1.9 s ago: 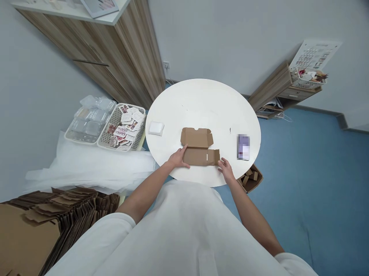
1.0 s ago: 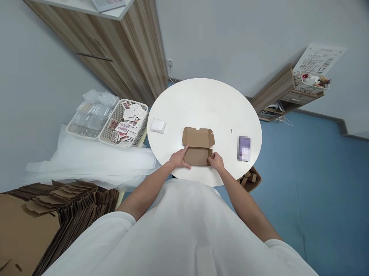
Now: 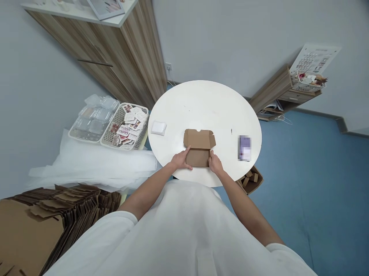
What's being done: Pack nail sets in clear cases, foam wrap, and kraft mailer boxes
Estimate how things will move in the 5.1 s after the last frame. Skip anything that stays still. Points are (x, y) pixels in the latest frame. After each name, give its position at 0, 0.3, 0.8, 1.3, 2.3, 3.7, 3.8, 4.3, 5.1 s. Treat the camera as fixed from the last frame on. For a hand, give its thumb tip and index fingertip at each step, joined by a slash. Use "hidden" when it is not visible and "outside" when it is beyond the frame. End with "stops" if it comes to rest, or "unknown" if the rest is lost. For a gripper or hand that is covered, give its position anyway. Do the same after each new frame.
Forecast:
kraft mailer box: (198, 156) (200, 155) (202, 155) (208, 152) (209, 150) stops
white foam-wrapped case: (159, 128) (159, 128) (159, 128) (159, 128) (159, 128) (187, 136) (197, 140) (214, 152) (210, 152)
left hand: (193, 170)/(190, 147) (193, 169)/(191, 147) (192, 162)/(189, 154) (199, 161)/(194, 152) (156, 139)/(151, 136) (181, 142)/(178, 135) (191, 145)/(189, 137) (204, 156)/(205, 147) (203, 159)/(204, 152)
right hand: (210, 159)/(211, 151) (211, 160)/(210, 152) (214, 160)/(214, 154) (220, 158)/(220, 152) (180, 147)/(179, 145) (192, 145)/(194, 132) (202, 149)/(205, 136) (215, 160)/(216, 149) (210, 161)/(208, 158)

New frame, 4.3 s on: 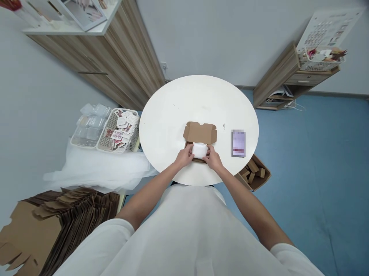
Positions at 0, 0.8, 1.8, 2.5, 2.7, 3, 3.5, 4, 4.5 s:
kraft mailer box: (199, 149) (199, 149) (190, 151) (189, 149) (189, 148) (189, 143) (188, 147) (188, 148) (190, 150)
white foam-wrapped case: (199, 150) (196, 151) (182, 150) (182, 150) (182, 150) (182, 150) (182, 150) hidden hidden
left hand: (193, 155)/(194, 145) (192, 158)/(194, 150) (178, 155)/(178, 152) (170, 130)/(176, 136) (172, 128)/(179, 135) (168, 125)/(178, 128) (165, 129)/(179, 131) (174, 142)/(179, 143) (178, 154)/(176, 150)
right hand: (205, 158)/(206, 146) (201, 159)/(200, 157) (199, 160)/(197, 154) (213, 132)/(206, 137) (210, 128)/(202, 135) (211, 127)/(204, 128) (214, 133)/(204, 134) (208, 145)/(203, 145) (201, 158)/(205, 153)

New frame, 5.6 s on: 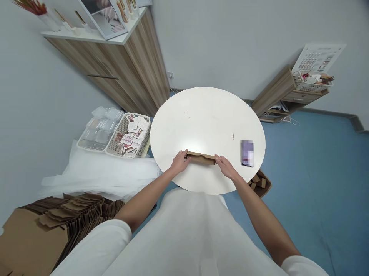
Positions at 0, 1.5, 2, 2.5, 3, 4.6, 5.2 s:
kraft mailer box: (201, 159) (201, 159) (203, 159) (205, 172) (204, 175) (262, 184) (262, 184)
left hand: (190, 158)/(190, 152) (189, 158)/(188, 153) (189, 162)/(189, 152) (193, 171)/(188, 160) (194, 170)/(191, 158) (292, 208)/(283, 193) (217, 186)/(212, 179)
right hand: (217, 158)/(214, 162) (215, 162)/(213, 157) (212, 167)/(214, 159) (210, 173)/(218, 167) (209, 177)/(215, 169) (298, 217)/(304, 216) (245, 189)/(243, 182)

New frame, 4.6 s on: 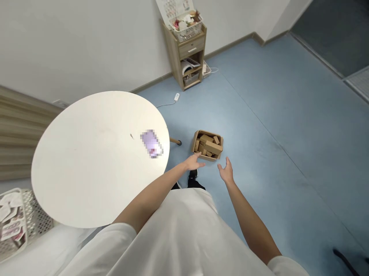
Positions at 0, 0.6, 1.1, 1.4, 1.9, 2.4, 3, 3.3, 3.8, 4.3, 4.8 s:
card of pink press-on nails: (12, 230) (12, 230) (12, 230) (12, 230) (12, 230) (12, 230) (16, 231) (7, 238) outside (62, 218) (80, 209)
left hand: (205, 164)/(202, 153) (126, 204)/(128, 196) (74, 265)/(80, 252) (64, 271)/(69, 256) (18, 271)/(23, 260) outside (7, 242)/(15, 234) (4, 249)/(8, 241) outside/(2, 240) (58, 228)/(60, 225) (71, 219)/(76, 212)
right hand: (219, 164)/(226, 156) (156, 183)/(158, 175) (75, 258)/(85, 250) (70, 243)/(79, 235) (37, 240)/(46, 235) (16, 243)/(20, 239) (18, 240)/(17, 234) (9, 248)/(2, 244) (2, 242)/outside (53, 218)/(65, 207) (74, 207)/(84, 201)

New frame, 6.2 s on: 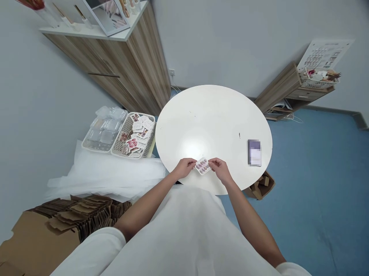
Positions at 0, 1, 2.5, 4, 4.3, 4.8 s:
card of pink press-on nails: (202, 166) (204, 164) (169, 152) (165, 139) stops
left hand: (196, 165)/(200, 164) (199, 171)/(196, 155) (166, 161)/(166, 151) (164, 152)/(163, 143) stops
right hand: (210, 163)/(209, 163) (207, 174)/(210, 158) (174, 158)/(175, 147) (165, 151)/(167, 144) stops

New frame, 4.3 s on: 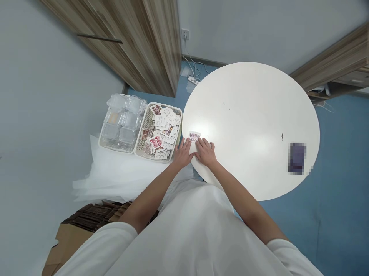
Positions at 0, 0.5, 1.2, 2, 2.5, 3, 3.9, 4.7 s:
clear plastic case: hidden hidden hidden hidden (111, 144) (119, 137) (114, 139) (152, 199)
left hand: (194, 153)/(192, 142) (194, 154)/(192, 143) (195, 176)/(192, 166) (131, 221)/(126, 197) (124, 171)/(122, 161) (117, 138)/(125, 138) (108, 142)/(120, 140) (153, 197)/(157, 190)
right hand: (195, 152)/(196, 142) (197, 153)/(198, 143) (218, 174)/(213, 166) (168, 185)/(160, 177) (144, 154)/(142, 143) (135, 141)/(135, 132) (132, 147)/(131, 133) (166, 192)/(172, 168)

